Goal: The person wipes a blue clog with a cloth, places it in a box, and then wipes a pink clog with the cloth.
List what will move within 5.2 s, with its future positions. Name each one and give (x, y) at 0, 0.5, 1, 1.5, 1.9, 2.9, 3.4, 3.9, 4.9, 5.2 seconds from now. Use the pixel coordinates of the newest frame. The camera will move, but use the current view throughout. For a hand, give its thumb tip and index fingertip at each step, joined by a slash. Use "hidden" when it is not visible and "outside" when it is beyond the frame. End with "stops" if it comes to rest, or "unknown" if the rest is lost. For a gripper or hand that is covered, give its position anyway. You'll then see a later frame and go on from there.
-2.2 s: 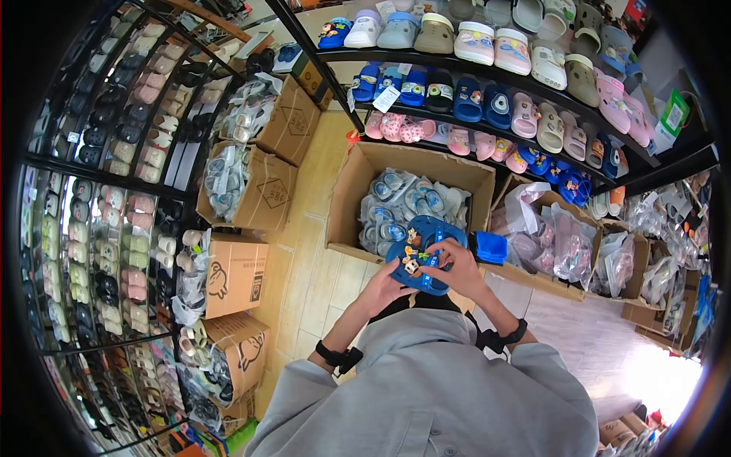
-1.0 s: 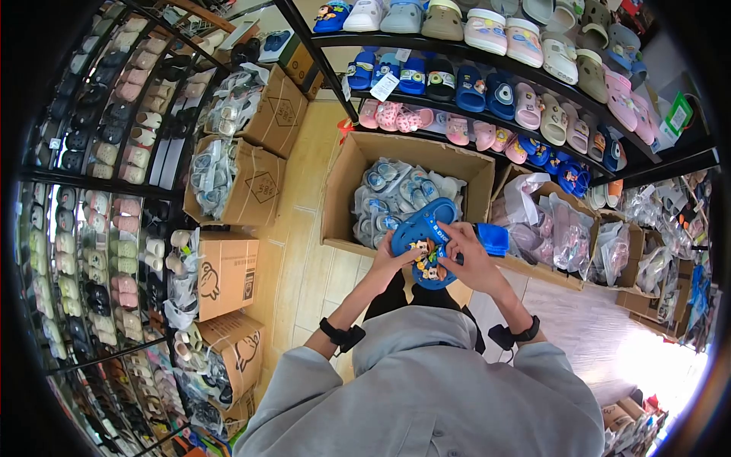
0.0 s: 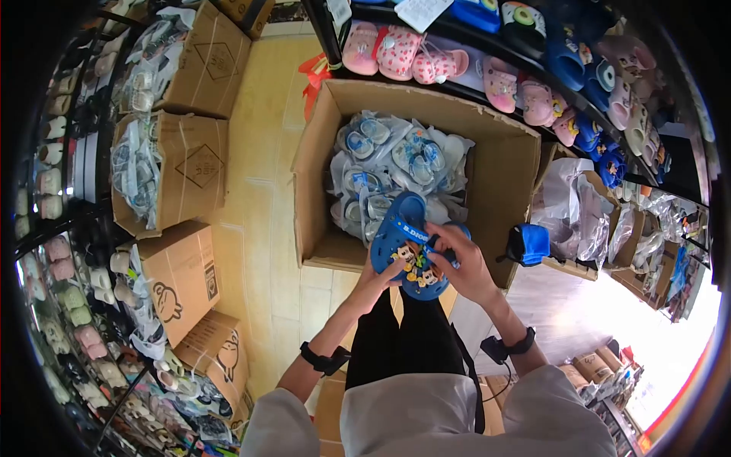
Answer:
pair of blue clogs with cartoon charms: (413, 248) (412, 214) (406, 214) (408, 177) (480, 186) (577, 234) (558, 207) (445, 95) (435, 55) (435, 55)
pair of pink strawberry-print clogs: (417, 57) (417, 57) (417, 57) (417, 57) (417, 57) (431, 77) (419, 139) (380, 261) (376, 232) (382, 222)
left hand: (400, 261)/(390, 238) (405, 249)/(391, 228) (412, 257)/(397, 235) (406, 237)/(397, 213) (415, 117)/(403, 84) (438, 80)/(461, 68) (429, 148)/(427, 131) (381, 273)/(375, 258) (377, 249)/(373, 229) (387, 240)/(388, 222)
right hand: (434, 258)/(430, 226) (432, 234)/(428, 214) (414, 237)/(417, 221) (448, 185)/(450, 184) (491, 199)/(494, 196) (527, 258)/(529, 255) (522, 230)/(525, 226) (448, 96)/(451, 94) (409, 189)/(401, 172) (393, 243)/(379, 215)

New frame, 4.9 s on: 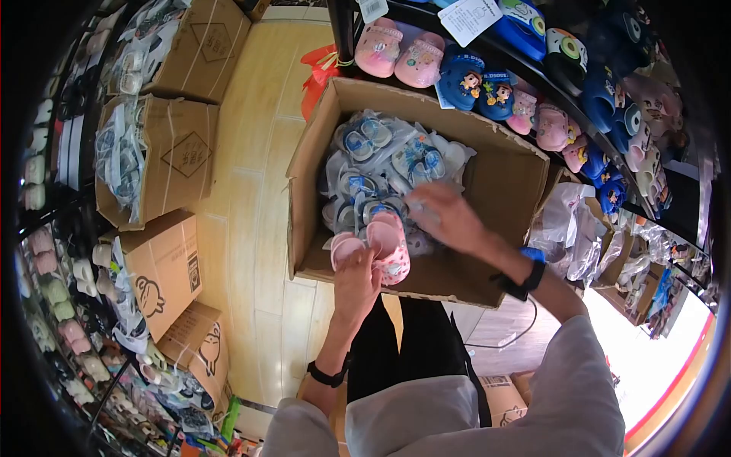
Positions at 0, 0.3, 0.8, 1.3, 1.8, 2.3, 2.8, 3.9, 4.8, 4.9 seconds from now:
pair of pink strawberry-print clogs: (375, 248) (384, 240) (402, 241) (480, 108) (440, 63) (448, 65) stops
pair of pale pink clogs with bows: (537, 120) (537, 120) (537, 120) (537, 120) (537, 120) (537, 120) (539, 122) (458, 356) (451, 409) (456, 414)
left hand: (377, 270)/(374, 249) (389, 263)/(391, 245) (398, 259)/(404, 239) (360, 276)/(355, 267) (332, 336)/(334, 338) (340, 330)/(342, 331) (337, 332)/(339, 333) (417, 341)/(418, 317) (449, 448)/(436, 410) (454, 448)/(445, 414)
right hand: (419, 215)/(412, 196) (396, 268)/(384, 240) (404, 265)/(395, 242) (460, 137)/(474, 124) (447, 61)/(458, 49) (529, 106)/(532, 96) (541, 110)/(546, 108) (481, 419)/(475, 417) (473, 434)/(482, 423) (476, 448)/(490, 430)

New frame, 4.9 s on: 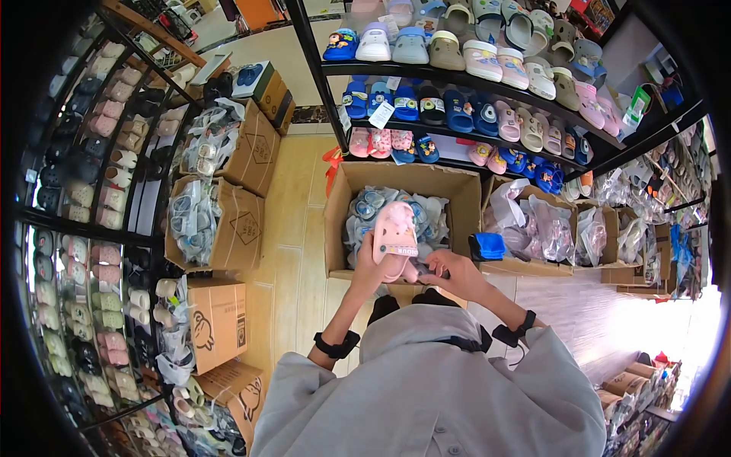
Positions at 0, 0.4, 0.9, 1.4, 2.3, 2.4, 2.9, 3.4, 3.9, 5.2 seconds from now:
pair of pale pink clogs with bows: (396, 241) (456, 250) (489, 265) (518, 283) (559, 298) (559, 300) (553, 305) (547, 298) (538, 288) (500, 263)
left hand: (398, 252)/(387, 235) (444, 262)/(423, 239) (458, 281)/(438, 253) (470, 290)/(460, 266) (483, 289)/(506, 281) (482, 289)/(507, 281) (484, 301)/(502, 289) (488, 302)/(475, 275) (495, 299)/(477, 273) (461, 280)/(454, 262)
right hand: (427, 278)/(430, 262) (457, 260)/(461, 254) (478, 277)/(481, 269) (499, 291)/(504, 277) (530, 297)/(538, 278) (530, 297)/(537, 279) (525, 290)/(536, 276) (525, 284)/(530, 271) (512, 280)/(514, 264) (496, 262)/(495, 260)

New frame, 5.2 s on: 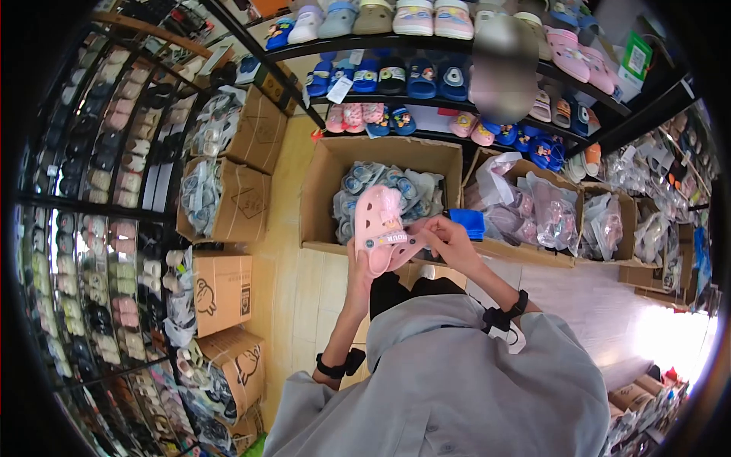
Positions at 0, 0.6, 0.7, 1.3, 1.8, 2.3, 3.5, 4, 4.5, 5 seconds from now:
pair of pale pink clogs with bows: (384, 231) (382, 247) (379, 243) (366, 224) (364, 231) (360, 243) (380, 252) (384, 257) (374, 275) (361, 320)
blue and black cleaning mitt: (466, 224) (468, 220) (466, 221) (464, 220) (463, 217) (468, 214) (437, 190) (417, 206) (389, 248) (338, 287)
left hand: (356, 248)/(364, 231) (358, 263)/(355, 251) (361, 261)/(357, 249) (346, 253)/(345, 236) (342, 262)/(349, 245) (338, 275)/(343, 255) (361, 276)/(361, 254) (371, 288)/(374, 263) (357, 289)/(372, 265) (336, 310)/(350, 292)
right hand: (423, 236)/(424, 233) (456, 241)/(463, 212) (456, 238)/(464, 209) (453, 238)/(467, 207) (457, 234)/(468, 207) (464, 227)/(474, 215) (467, 183)/(447, 177) (425, 224)/(422, 202) (397, 266)/(386, 228) (369, 290)/(340, 285)

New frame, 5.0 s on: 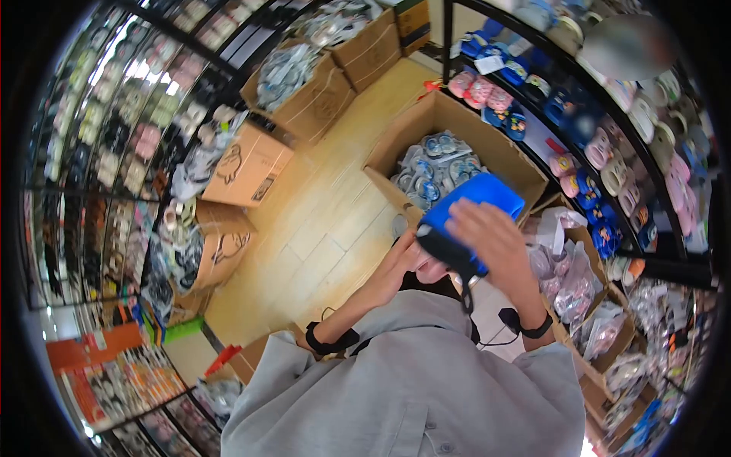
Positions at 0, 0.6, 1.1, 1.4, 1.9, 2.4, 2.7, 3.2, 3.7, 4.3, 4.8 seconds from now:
pair of pale pink clogs with bows: (428, 267) (351, 247) (263, 337) (257, 377) (220, 373) (200, 348) (187, 337) (201, 347) (218, 357) (279, 336) (293, 355)
blue and black cleaning mitt: (469, 223) (365, 271) (260, 354) (231, 358) (194, 346) (187, 320) (178, 334) (176, 349) (213, 356) (283, 344) (299, 356)
left hand: (416, 244)/(428, 235) (331, 274)/(351, 269) (265, 353)/(278, 343) (245, 380)/(255, 365) (214, 383)/(223, 369) (196, 358)/(203, 346) (188, 348)/(197, 339) (186, 355)/(191, 346) (208, 359)/(218, 351) (274, 340)/(283, 335) (282, 353)/(295, 350)
right hand: (473, 244)/(453, 222) (372, 296)/(345, 286) (273, 367)/(260, 364) (237, 360)/(226, 357) (202, 344)/(187, 348) (195, 316)/(179, 319) (186, 339)/(176, 339) (181, 356)/(174, 352) (218, 362)/(207, 350) (285, 350)/(279, 344) (299, 359)/(296, 352)

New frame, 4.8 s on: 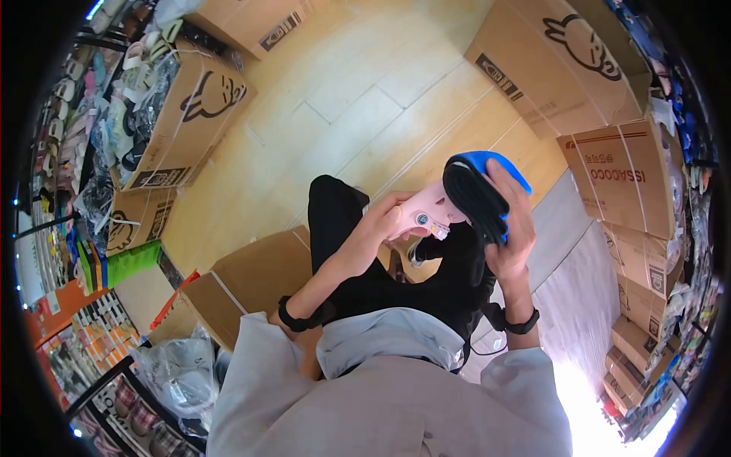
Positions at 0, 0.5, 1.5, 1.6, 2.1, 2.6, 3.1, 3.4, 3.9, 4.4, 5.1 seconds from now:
pair of pale pink clogs with bows: (427, 213) (448, 293) (409, 276) (405, 272) (398, 274) (408, 293) (389, 292) (389, 285) (393, 292) (400, 304) (411, 295)
blue and black cleaning mitt: (483, 193) (533, 288) (478, 250) (471, 283) (461, 269) (466, 278) (446, 301) (430, 311) (439, 312) (450, 305) (475, 267)
left hand: (398, 202)/(420, 201) (406, 287)/(440, 266) (351, 283)/(391, 259) (351, 276)/(391, 255) (345, 282)/(385, 263) (372, 309)/(394, 277) (370, 311)/(382, 270) (369, 306)/(378, 268) (370, 310)/(392, 280) (374, 308)/(395, 280) (369, 305)/(397, 280)
right hand: (468, 214)/(483, 175) (515, 298)/(546, 282) (476, 279)/(484, 240) (466, 294)/(473, 273) (462, 288)/(467, 258) (461, 290)/(469, 267) (447, 314)/(432, 299) (432, 327)/(407, 313) (443, 326)/(421, 315) (455, 314)/(439, 303) (476, 286)/(476, 260)

